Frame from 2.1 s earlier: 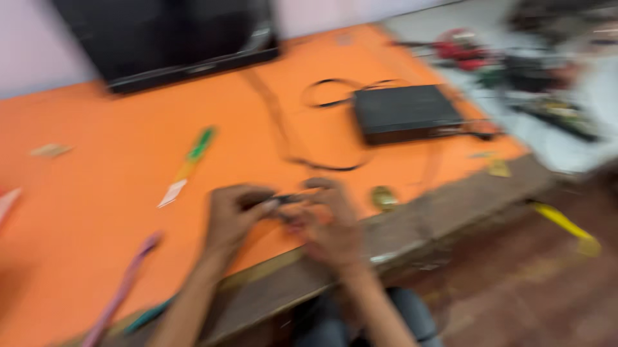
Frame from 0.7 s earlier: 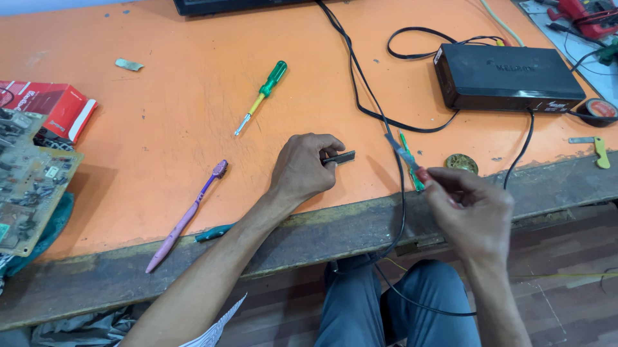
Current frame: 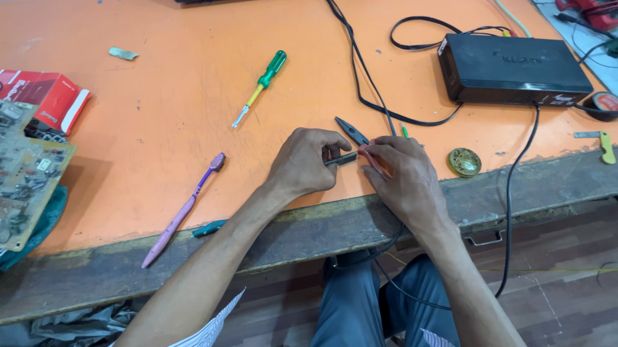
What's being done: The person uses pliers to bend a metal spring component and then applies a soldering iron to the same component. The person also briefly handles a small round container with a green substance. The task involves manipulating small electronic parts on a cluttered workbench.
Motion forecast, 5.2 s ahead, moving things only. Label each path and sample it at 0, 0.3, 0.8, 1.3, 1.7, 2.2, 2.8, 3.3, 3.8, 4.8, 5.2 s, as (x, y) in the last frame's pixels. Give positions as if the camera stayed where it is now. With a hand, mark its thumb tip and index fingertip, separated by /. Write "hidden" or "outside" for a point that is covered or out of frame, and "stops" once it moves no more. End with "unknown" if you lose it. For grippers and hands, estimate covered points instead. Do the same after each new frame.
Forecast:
red-handled needle-nose pliers: (367, 147) (365, 148) (367, 147) (376, 150) (426, 154) (391, 175) (433, 176) (368, 207) stops
black IC chip with metal pins: (341, 159) (334, 161) (335, 165) (337, 166) (339, 173) (337, 155) (336, 134) (356, 133) (368, 139) (370, 147) (369, 145)
left hand: (330, 165)/(345, 151) (321, 171)/(354, 150) (318, 177)/(357, 148) (316, 177)/(354, 154) (326, 189)/(354, 160) (336, 178)/(340, 135) (337, 136)/(338, 123) (353, 142)/(364, 127) (348, 144)/(383, 129) (347, 136)/(388, 135) (346, 133)/(386, 138)
right hand: (366, 169)/(367, 147) (420, 160)/(426, 144) (383, 177)/(403, 149) (395, 174)/(401, 148) (451, 149)/(491, 110) (389, 202)/(414, 169) (440, 191)/(413, 176) (357, 223)/(353, 216) (364, 224)/(357, 221) (364, 227)/(365, 214) (365, 227)/(362, 215)

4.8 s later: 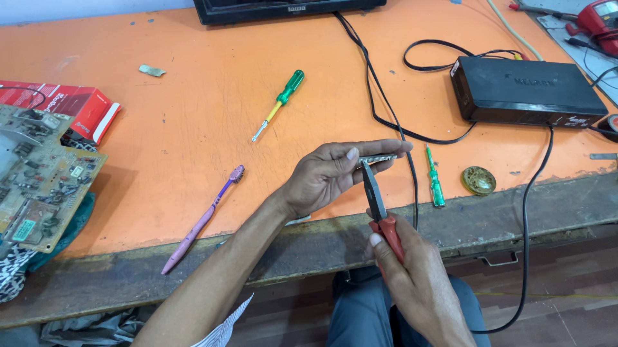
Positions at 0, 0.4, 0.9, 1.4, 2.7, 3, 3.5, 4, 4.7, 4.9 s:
red-handled needle-nose pliers: (382, 217) (381, 217) (379, 215) (378, 217) (385, 215) (385, 215) (392, 213) stops
right hand: (374, 237)/(375, 224) (375, 237)/(371, 226) (373, 237)/(370, 228) (374, 240)/(365, 229) (379, 235)/(370, 221) (380, 236)/(372, 227) (386, 231)/(379, 228) stops

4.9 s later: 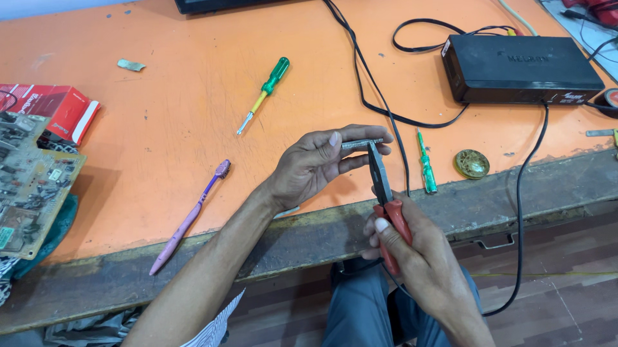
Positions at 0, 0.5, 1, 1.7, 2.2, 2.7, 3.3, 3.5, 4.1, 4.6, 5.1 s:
left hand: (334, 138)/(378, 136) (333, 136)/(377, 137) (331, 137)/(375, 137) (333, 139)/(372, 137) (333, 140)/(371, 143) (334, 141)/(372, 146) (334, 141)/(377, 138) (334, 139)/(377, 137) (332, 141)/(373, 138) (335, 140)/(371, 149) (333, 140)/(374, 137)

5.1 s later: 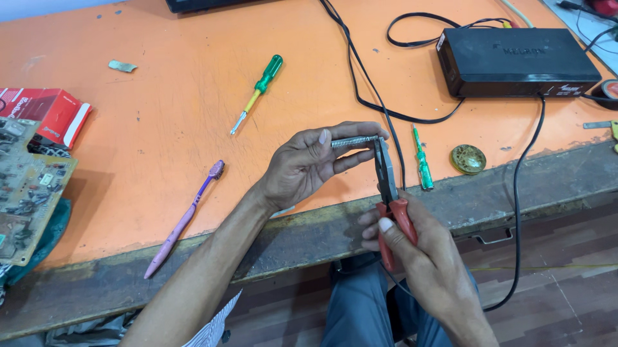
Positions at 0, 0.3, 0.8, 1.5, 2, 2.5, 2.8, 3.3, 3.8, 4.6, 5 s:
red-handled needle-nose pliers: (390, 200) (389, 198) (388, 199) (386, 199) (383, 198) (385, 210) (402, 197) (394, 196) (384, 201) (385, 198) (366, 206)
black IC chip with metal pins: (353, 141) (352, 141) (352, 142) (355, 139) (353, 138) (348, 129) (344, 122) (336, 128) (329, 115) (338, 120) (338, 128)
left hand: (325, 137)/(367, 133) (323, 138)/(366, 134) (325, 138)/(369, 134) (326, 134)/(373, 128) (322, 132)/(373, 126) (317, 119)/(365, 117) (311, 110)/(360, 109) (333, 127)/(356, 107) (334, 122)/(348, 101) (339, 128)/(348, 119) (345, 131)/(338, 121)
right hand: (385, 221)/(374, 210) (386, 222)/(377, 213) (383, 220)/(373, 211) (371, 219)/(374, 205) (375, 219)/(368, 207) (377, 237)/(367, 224) (401, 220)/(392, 204) (395, 216)/(388, 196) (396, 213)/(374, 214) (388, 204)/(367, 191) (367, 216)/(353, 198)

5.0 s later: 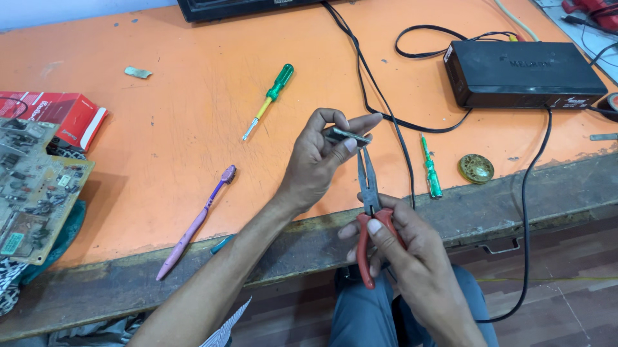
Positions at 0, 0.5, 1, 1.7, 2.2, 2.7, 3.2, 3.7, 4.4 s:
black IC chip with metal pins: (348, 136) (354, 148) stops
left hand: (354, 139)/(348, 129) (363, 154)/(379, 140) (364, 155)/(379, 137) (364, 154)/(377, 136) (364, 153)/(377, 137) (362, 157)/(377, 137) stops
right hand: (375, 222)/(361, 205) (364, 226)/(357, 215) (359, 222)/(352, 199) (354, 225)/(350, 202) (358, 223)/(356, 194) (362, 225)/(357, 200) (360, 227)/(356, 195) (362, 222)/(363, 196) (366, 222)/(366, 194)

